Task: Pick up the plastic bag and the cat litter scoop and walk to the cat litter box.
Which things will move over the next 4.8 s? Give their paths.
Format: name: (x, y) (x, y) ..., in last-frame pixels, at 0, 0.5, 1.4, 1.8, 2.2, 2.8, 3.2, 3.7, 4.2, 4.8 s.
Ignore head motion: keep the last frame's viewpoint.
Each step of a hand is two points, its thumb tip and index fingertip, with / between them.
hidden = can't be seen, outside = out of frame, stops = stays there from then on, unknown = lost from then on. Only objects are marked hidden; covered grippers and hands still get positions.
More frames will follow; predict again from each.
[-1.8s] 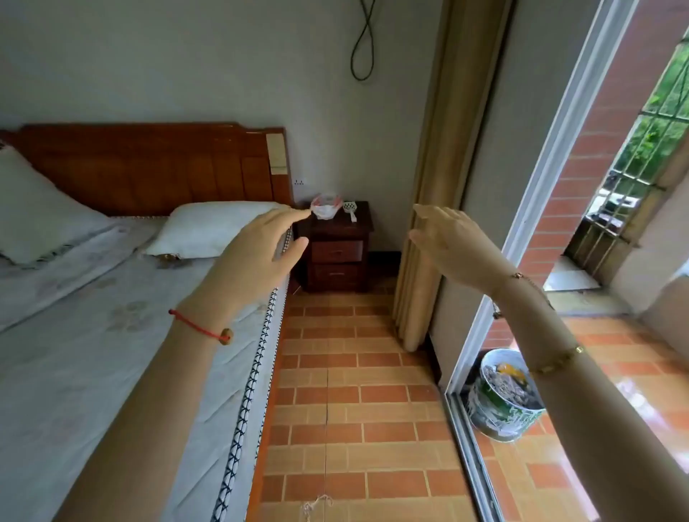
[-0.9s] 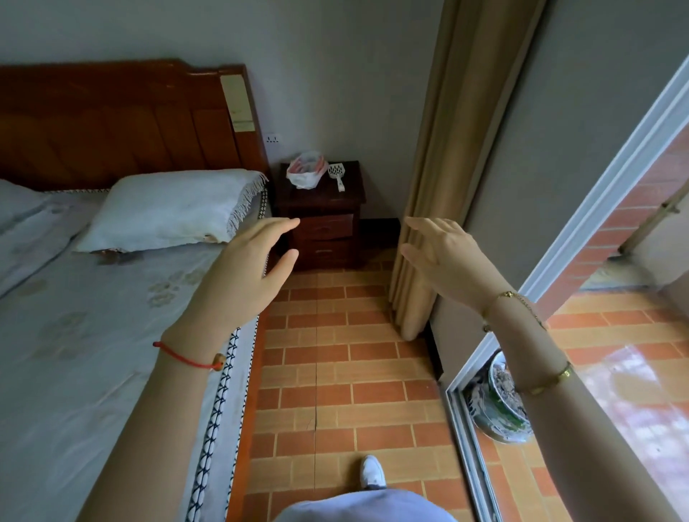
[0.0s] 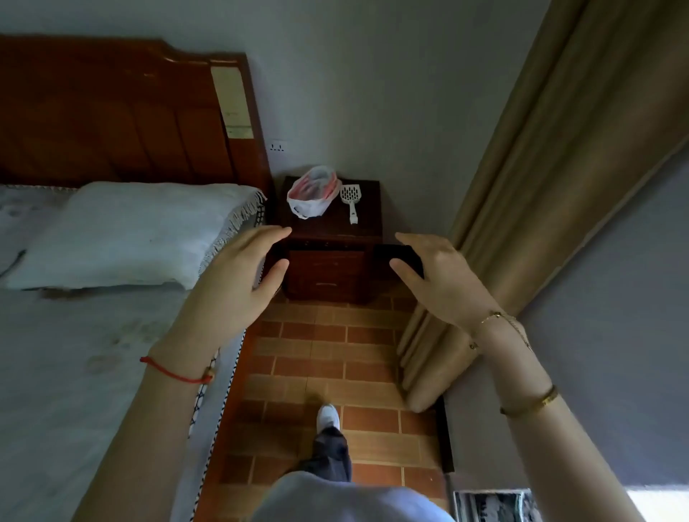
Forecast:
white plastic bag with red print: (313, 193) (313, 193) (313, 193) (313, 193) (313, 193) (315, 192) (315, 193) (297, 180) (282, 175) (261, 217)
white slotted litter scoop: (351, 200) (351, 200) (351, 200) (351, 200) (351, 200) (352, 199) (354, 195) (348, 173) (320, 166) (271, 192)
left hand: (285, 262)/(289, 228) (293, 153)/(296, 137) (307, 134)/(307, 132) (305, 170)/(303, 172) (305, 198)/(299, 213) (306, 194)/(299, 215) (299, 205)/(299, 210) (286, 182)/(285, 185) (275, 179)/(274, 176) (271, 227)/(271, 235)
right hand: (394, 261)/(399, 233) (366, 156)/(372, 142) (359, 133)/(359, 134) (353, 155)/(356, 161) (350, 181)/(355, 186) (347, 206)/(353, 209) (352, 199)/(360, 201) (349, 177)/(354, 181) (328, 171)/(330, 177) (287, 196)/(289, 198)

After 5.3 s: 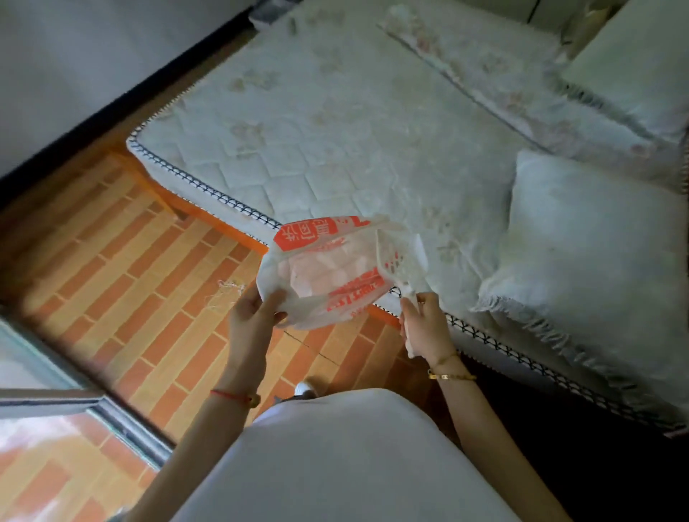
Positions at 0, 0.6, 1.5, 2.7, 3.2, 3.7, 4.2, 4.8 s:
white plastic bag with red print: (332, 271) (137, 231) outside outside outside outside outside outside
white slotted litter scoop: (405, 273) (224, 206) (61, 108) outside outside outside outside outside
left hand: (282, 295)/(289, 290) (104, 266)/(113, 262) outside outside outside outside outside outside
right hand: (402, 300)/(405, 307) (237, 225)/(245, 228) (87, 120)/(95, 121) outside outside outside outside outside

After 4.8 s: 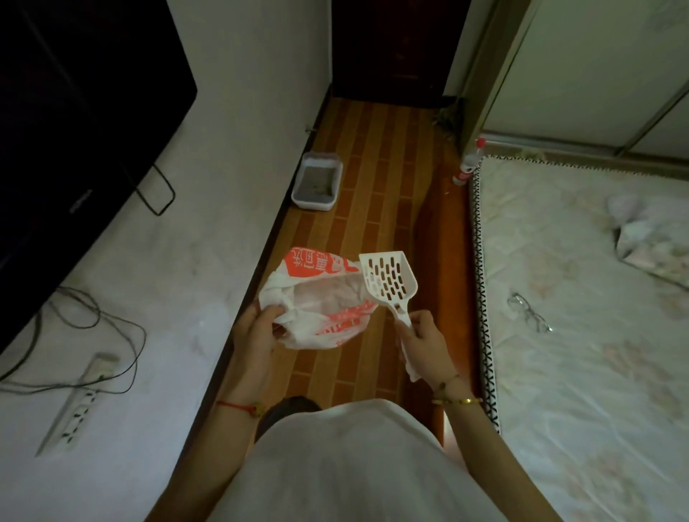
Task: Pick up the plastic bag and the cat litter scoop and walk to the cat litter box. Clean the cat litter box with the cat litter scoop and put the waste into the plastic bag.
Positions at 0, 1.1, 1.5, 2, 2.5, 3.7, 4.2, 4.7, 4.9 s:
white plastic bag with red print: (318, 298) (355, 105) (354, 77) (346, 46) (321, 38) (316, 46) (312, 117) (310, 170) (313, 191)
white slotted litter scoop: (392, 290) (399, 106) (391, 74) (374, 37) (349, 33) (313, 44) (308, 80) (304, 159) (306, 181)
left hand: (284, 303)/(286, 290) (336, 97)/(335, 99) (339, 68)/(336, 71) (336, 38)/(335, 41) (310, 33)/(311, 26) (325, 45)/(317, 48) unknown
right hand: (396, 318)/(400, 320) (401, 118)/(403, 124) (397, 83)/(399, 87) (384, 46)/(384, 50) (359, 41)/(359, 43) (327, 43)/(326, 45) (319, 78)/(319, 78) (313, 154)/(311, 156) (314, 175)/(313, 176)

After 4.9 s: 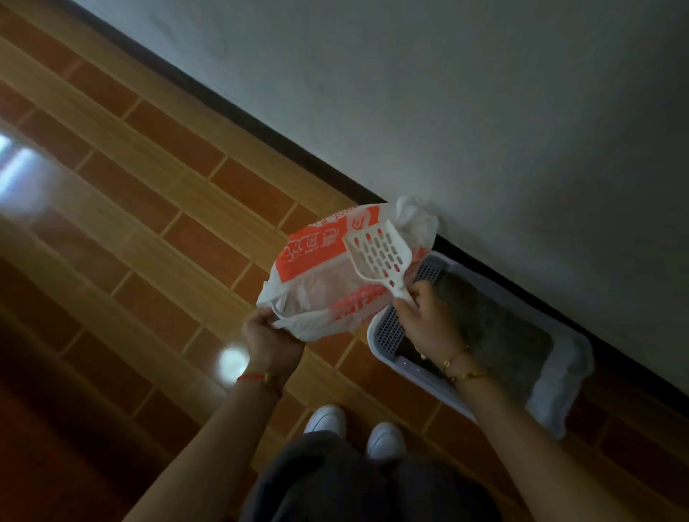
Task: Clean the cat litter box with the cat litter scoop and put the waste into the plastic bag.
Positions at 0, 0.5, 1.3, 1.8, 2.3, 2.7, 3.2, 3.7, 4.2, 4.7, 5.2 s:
white plastic bag with red print: (336, 269) (348, 280) (339, 296) stops
white slotted litter scoop: (384, 263) (370, 269) (366, 282) (354, 278) (384, 284) (427, 297) (463, 353) (431, 345) (455, 339) (427, 308) (375, 287)
small gray-brown litter clump: hidden hidden hidden hidden hidden (423, 334) (423, 334) (427, 332) (431, 329) (406, 301) (358, 284)
left hand: (283, 311)/(296, 284) (307, 312)/(309, 294) (305, 334)/(294, 325) (314, 344)/(302, 332) (323, 357)/(326, 372) (381, 341)/(384, 324) (393, 340)/(404, 321) (391, 342)/(400, 326) (384, 335)/(392, 320) (355, 317)/(359, 305) (329, 320)/(333, 309)
right hand: (398, 297)/(404, 296) (382, 292)/(385, 291) (378, 306)/(383, 302) (368, 301)/(374, 293) (398, 305)/(404, 305) (440, 319)/(445, 321) (480, 367)/(489, 374) (443, 357)/(451, 361) (472, 359)/(477, 365) (445, 331)/(451, 332) (391, 298)/(398, 292)

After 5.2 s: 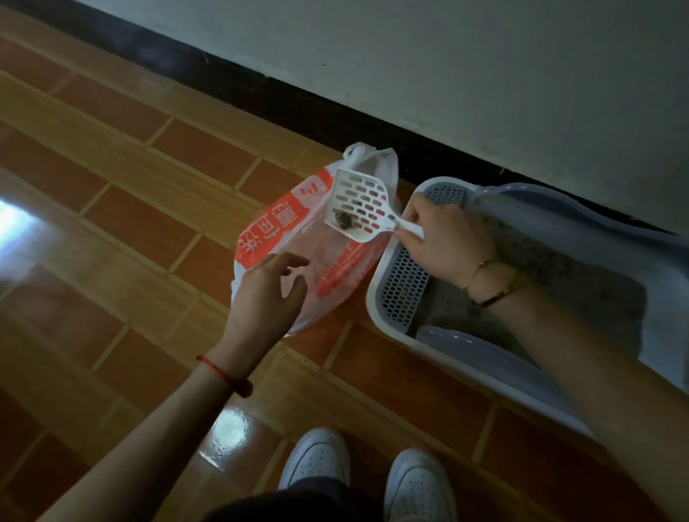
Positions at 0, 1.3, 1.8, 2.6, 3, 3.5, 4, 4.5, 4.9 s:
white slotted litter scoop: (368, 209) (543, 283) (575, 351) (469, 316) (463, 317) (461, 308) (513, 272) (501, 243) (392, 212)
small gray-brown litter clump: (343, 220) (330, 258) (330, 258) (330, 258) (330, 258) (330, 258) (330, 258) hidden hidden
scoopful of gray-brown litter clumps: hidden hidden hidden (421, 317) (414, 314) (417, 310) (466, 260) (452, 229) (366, 211)
left hand: (301, 273)/(307, 258) (411, 273)/(424, 255) (425, 286)/(440, 269) (406, 277)/(421, 261) (406, 277)/(419, 260) (403, 272)/(415, 256) (405, 275)/(419, 257) (390, 273)/(401, 256) (345, 289)/(350, 268)
right hand: (394, 222)/(405, 215) (580, 306)/(599, 315) (610, 354)/(638, 359) (497, 326)/(510, 325) (490, 341)/(504, 337) (495, 329)/(508, 328) (548, 306)/(559, 316) (539, 278)/(547, 287) (424, 233)/(441, 238)

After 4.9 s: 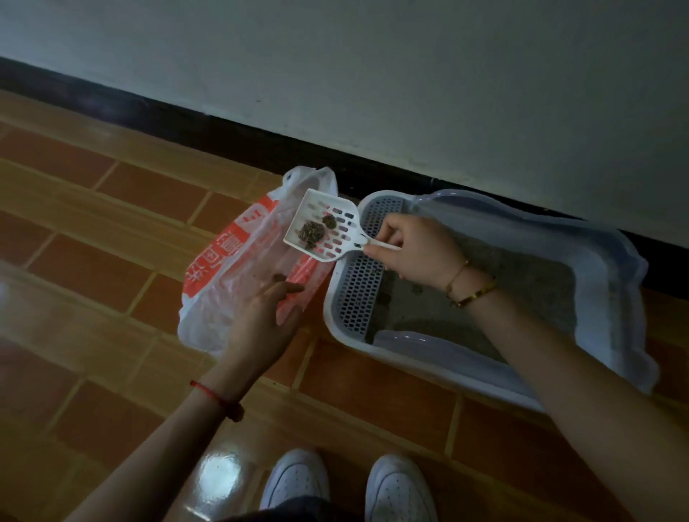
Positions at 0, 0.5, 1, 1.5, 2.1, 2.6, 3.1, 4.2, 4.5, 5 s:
white slotted litter scoop: (332, 229) (287, 231) (361, 226) (446, 301) (403, 293) (416, 297) (452, 268) (380, 229) (315, 224) (291, 240)
scoopful of gray-brown litter clumps: (315, 230) (274, 269) (282, 270) stops
scoopful of gray-brown litter clumps: hidden hidden hidden hidden hidden (393, 291) (437, 264) (367, 231) (306, 228) (285, 243)
left hand: (299, 307)/(303, 286) (287, 329)/(288, 301) (321, 307)/(322, 283) (357, 325)/(354, 282) (354, 323)/(353, 281) stops
right hand: (363, 245)/(380, 247) (321, 240)/(316, 217) (393, 248)/(401, 251) (476, 311)/(490, 310) (417, 295)/(434, 295) (447, 313)/(455, 313) (488, 299)/(490, 302) (413, 253)/(422, 256) (347, 241)/(361, 239) (314, 243)/(317, 225)

